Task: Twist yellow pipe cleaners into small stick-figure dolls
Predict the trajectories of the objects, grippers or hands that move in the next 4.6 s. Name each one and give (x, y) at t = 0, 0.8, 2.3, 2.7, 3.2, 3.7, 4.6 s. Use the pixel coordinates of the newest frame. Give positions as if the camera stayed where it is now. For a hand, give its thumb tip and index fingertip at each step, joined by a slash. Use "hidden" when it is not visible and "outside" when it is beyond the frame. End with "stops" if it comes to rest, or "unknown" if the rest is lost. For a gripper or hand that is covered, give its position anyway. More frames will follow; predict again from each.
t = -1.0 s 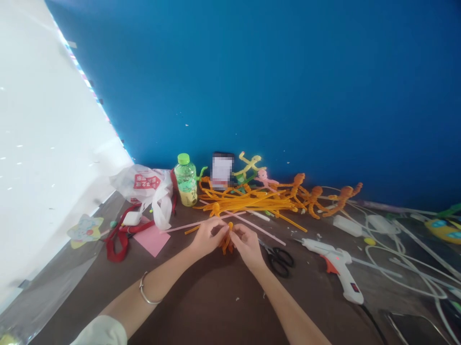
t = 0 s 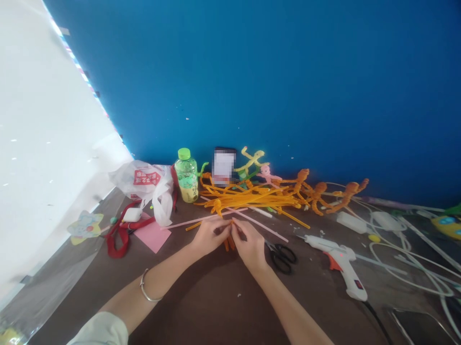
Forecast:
short yellow pipe cleaner piece: (231, 222) (231, 224) (234, 259) stops
white hot glue gun: (341, 258) (341, 258) (338, 246) (273, 222) (261, 221) stops
left hand: (231, 227)/(235, 225) (219, 216)/(212, 223) (223, 215)/(226, 218) (227, 222)/(230, 224) stops
right hand: (235, 226)/(229, 219) (235, 228)/(229, 226) (317, 253)/(331, 263) (258, 233)/(275, 244) (255, 232)/(262, 237) (258, 232)/(264, 238) (259, 233)/(262, 235)

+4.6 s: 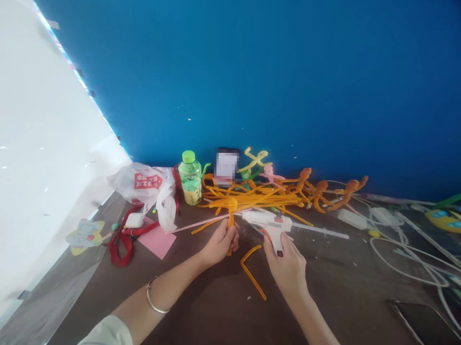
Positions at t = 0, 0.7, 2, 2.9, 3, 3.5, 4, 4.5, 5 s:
short yellow pipe cleaner piece: (242, 262) (242, 262) (231, 216) stops
white hot glue gun: (273, 226) (347, 235) (344, 241) stops
left hand: (235, 226)/(237, 229) (229, 219)/(233, 223) (232, 224)/(236, 227) (228, 221)/(231, 240) (228, 221)/(231, 240) (227, 219)/(234, 229) stops
right hand: (268, 236)/(270, 237) (328, 235)/(345, 246) (245, 231)/(240, 228) (245, 228)/(240, 226) stops

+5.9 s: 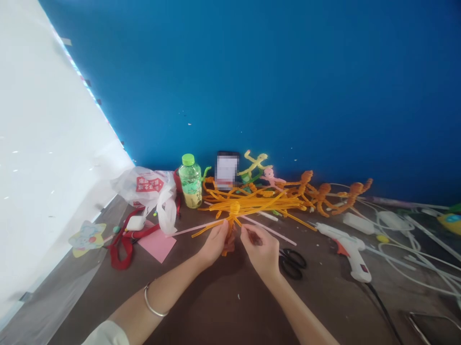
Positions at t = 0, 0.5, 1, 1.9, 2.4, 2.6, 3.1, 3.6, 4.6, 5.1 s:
left hand: (227, 219)/(235, 232) (227, 220)/(235, 234) (228, 221)/(236, 237) (229, 221)/(232, 243) stops

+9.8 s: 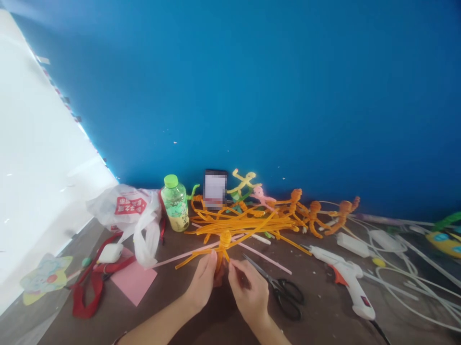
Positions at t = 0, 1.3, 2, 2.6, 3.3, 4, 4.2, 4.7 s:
yellow pipe cleaner doll body: (220, 257) (220, 258) (219, 257) (219, 258) (220, 259) (218, 254) (212, 253) (208, 248)
short yellow pipe cleaner piece: (222, 246) (222, 247) (221, 247) (222, 249) (221, 249) (219, 243) (214, 239) (210, 236)
right hand: (232, 266)/(226, 265) (232, 267)/(227, 265) (231, 267)/(227, 265) (232, 266)/(227, 264) (231, 268)/(227, 266) (243, 266)/(236, 255) (250, 263)/(239, 256) (245, 264)/(232, 257)

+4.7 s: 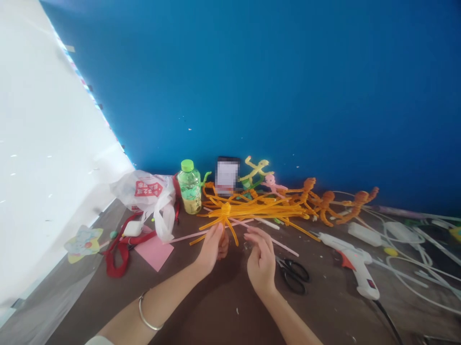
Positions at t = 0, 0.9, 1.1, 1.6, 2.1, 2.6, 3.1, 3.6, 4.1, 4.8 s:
yellow pipe cleaner doll body: (222, 228) (226, 234) (225, 234) (224, 236) stops
left hand: (223, 223)/(223, 235) (228, 227)/(232, 241) (225, 225)/(229, 232) (226, 226)/(224, 249) (226, 225)/(224, 249) (226, 225)/(224, 245) stops
right hand: (257, 244)/(245, 237) (240, 244)/(236, 237) (241, 244)/(236, 238) (241, 246)/(237, 242) stops

